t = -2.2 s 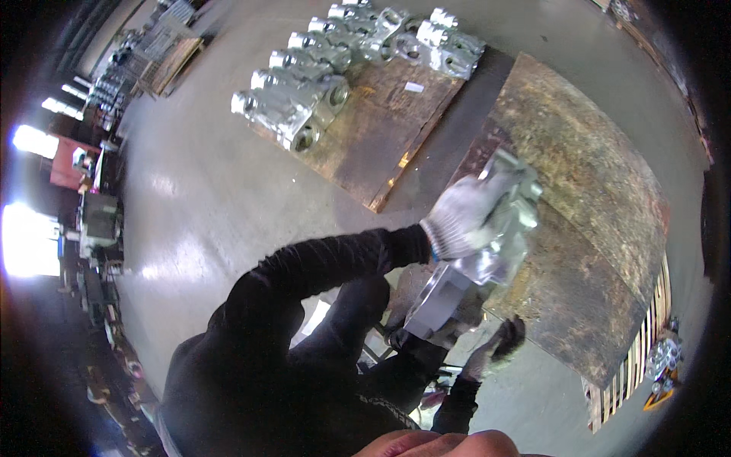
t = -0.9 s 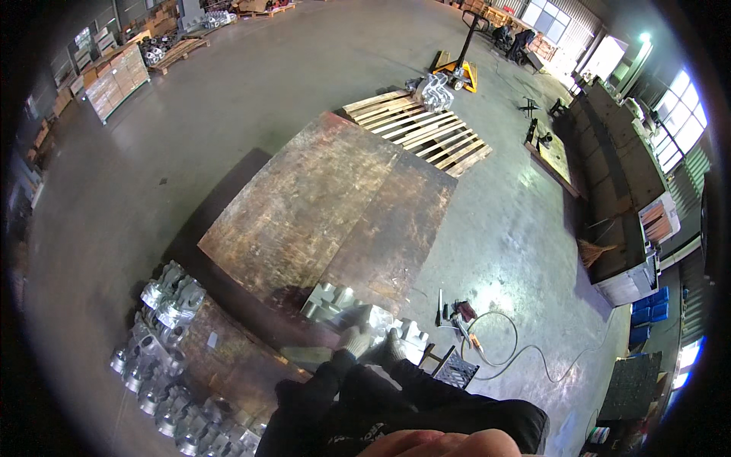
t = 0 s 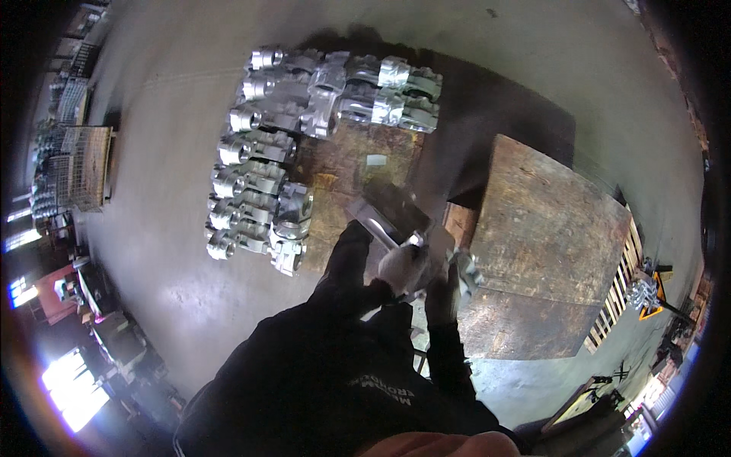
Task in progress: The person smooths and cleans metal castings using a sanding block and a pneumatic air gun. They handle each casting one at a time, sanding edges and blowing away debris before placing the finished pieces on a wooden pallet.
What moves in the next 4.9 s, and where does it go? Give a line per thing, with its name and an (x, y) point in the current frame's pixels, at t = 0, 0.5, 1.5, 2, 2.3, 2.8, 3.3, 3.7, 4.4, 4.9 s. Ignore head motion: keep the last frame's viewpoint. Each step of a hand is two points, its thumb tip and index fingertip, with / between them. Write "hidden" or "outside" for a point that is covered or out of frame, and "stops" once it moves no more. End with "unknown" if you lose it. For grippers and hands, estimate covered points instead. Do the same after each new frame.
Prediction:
silver metal casting: (416, 243) (380, 165) (380, 144) (388, 140) (388, 140) (388, 140) (388, 140) hidden hidden hidden
left hand: (423, 252)/(417, 252) (377, 161)/(376, 167) (366, 147)/(367, 144) (295, 268)/(294, 262) (324, 293)/(324, 288) (420, 327)/(414, 320) (522, 355)/(520, 345) (537, 351)/(536, 348) (587, 409)/(586, 409) (601, 388)/(601, 388)
right hand: (438, 271)/(443, 256) (403, 164)/(396, 163) (401, 158)/(400, 161) (420, 362)/(418, 359) (367, 422)/(366, 422) (376, 422)/(375, 417) (417, 432)/(414, 428) (478, 431)/(477, 428) (522, 427)/(518, 424) (532, 420)/(531, 417)

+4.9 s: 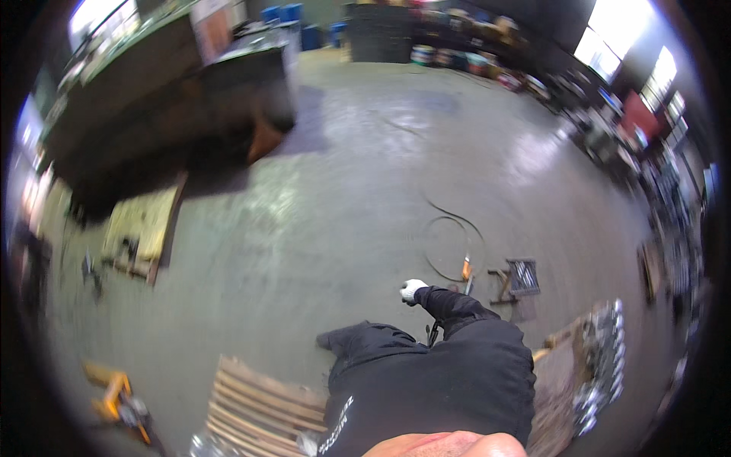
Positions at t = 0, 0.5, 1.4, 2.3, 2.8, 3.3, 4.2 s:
silver metal casting: outside outside outside outside outside outside (532, 420)
left hand: (278, 390)/(280, 392) (403, 432)/(404, 435) (381, 417)/(380, 412) outside/(320, 455) (275, 423)/(270, 412) (318, 404)/(310, 399) (258, 426)/(252, 424)
right hand: (403, 291)/(403, 294) (256, 287)/(258, 287) (203, 393)/(205, 390) outside outside outside (547, 440)/(545, 426)

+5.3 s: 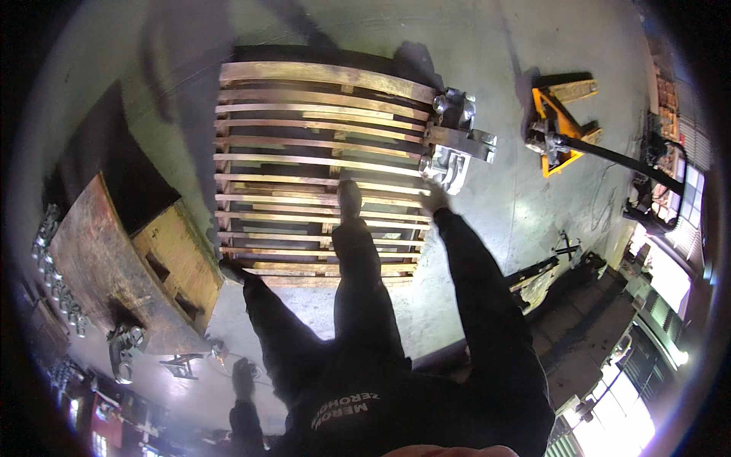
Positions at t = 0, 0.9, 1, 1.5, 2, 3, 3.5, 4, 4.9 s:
silver metal casting: (453, 141) (441, 152) (434, 157) (282, 215) (169, 370) (177, 364) stops
left hand: (246, 364)/(246, 360) (268, 376)/(269, 375) (278, 401)/(283, 400) (312, 407)/(319, 405) (310, 410)/(314, 405) (310, 415)/(313, 411) (301, 433)/(302, 430) (286, 432)/(288, 429) (244, 435)/(244, 434)
right hand: (419, 190)/(425, 181) (442, 154)/(449, 145) (434, 158)/(439, 145) (289, 226)/(309, 214) (148, 364)/(156, 365) (206, 348)/(204, 340) (219, 393)/(217, 391) (221, 384)/(223, 382) (220, 354)/(224, 352)

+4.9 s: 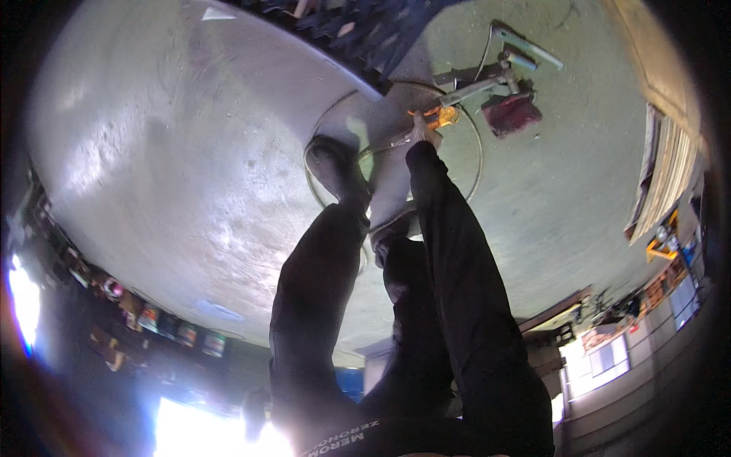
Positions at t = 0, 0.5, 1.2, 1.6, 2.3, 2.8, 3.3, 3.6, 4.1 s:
orange pneumatic air gun: (439, 117) (437, 194) (561, 332) hidden hidden hidden hidden hidden hidden
left hand: (256, 394)/(257, 389) (244, 389)/(247, 383) (60, 293)/(68, 288) (32, 257)/(36, 250) unknown
right hand: (411, 116)/(414, 122) (418, 182)/(420, 180) (562, 320)/(571, 299) unknown

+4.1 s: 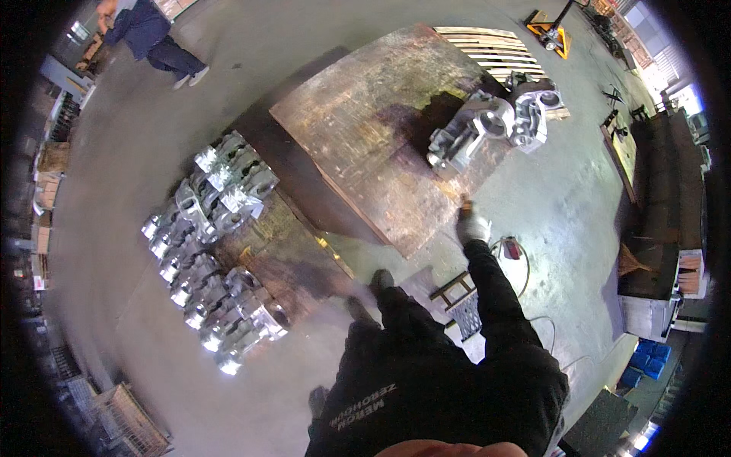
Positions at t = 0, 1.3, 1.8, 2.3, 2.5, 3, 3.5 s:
silver metal casting: (469, 130) (469, 130) (469, 130) (468, 131) (470, 130) (445, 159) (408, 189)
orange pneumatic air gun: (466, 207) (510, 208) (525, 191) (520, 167) (542, 173) (565, 183) (556, 221)
left hand: (321, 384)/(322, 384) (351, 320)/(350, 320) (431, 224)/(418, 214) (433, 152)/(429, 154) (430, 147)/(433, 149) (399, 176)/(404, 170) (309, 253)/(308, 252)
right hand: (461, 212)/(466, 204) (500, 210)/(505, 205) (523, 191)/(525, 190) (522, 164)/(524, 166) (541, 168)/(542, 170) (546, 188)/(548, 185) (538, 218)/(543, 213)

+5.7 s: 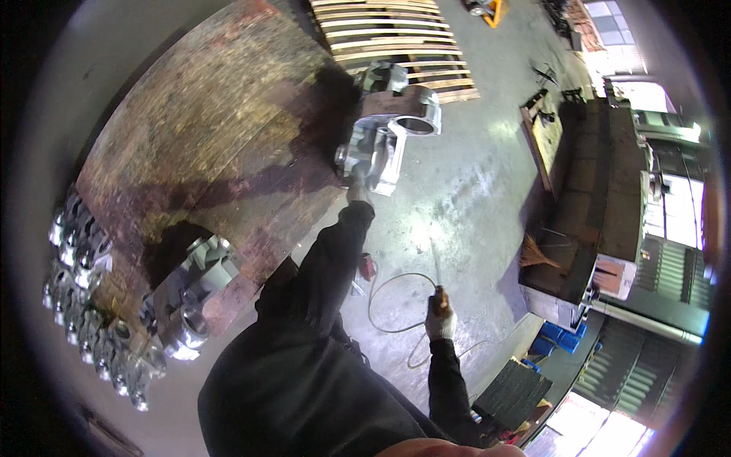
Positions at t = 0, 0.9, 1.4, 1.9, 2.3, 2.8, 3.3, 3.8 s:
silver metal casting: (386, 128) (280, 155) stops
orange pneumatic air gun: (440, 299) (392, 163) (358, 228) (368, 206) (361, 246) (326, 290) (319, 265) (328, 283)
left hand: (360, 163)/(377, 159) (177, 181)/(175, 184) (239, 332)/(233, 329) (234, 382)/(229, 375) (217, 365)/(213, 359) (215, 374)/(213, 371) (216, 364)/(217, 363) (234, 398)/(234, 396)
right hand: (432, 297)/(439, 290) (388, 170)/(396, 168) (358, 235)/(362, 225) (362, 208)/(365, 206) (353, 251)/(358, 244) (311, 298)/(322, 284) (307, 273)/(318, 262) (324, 288)/(327, 275)

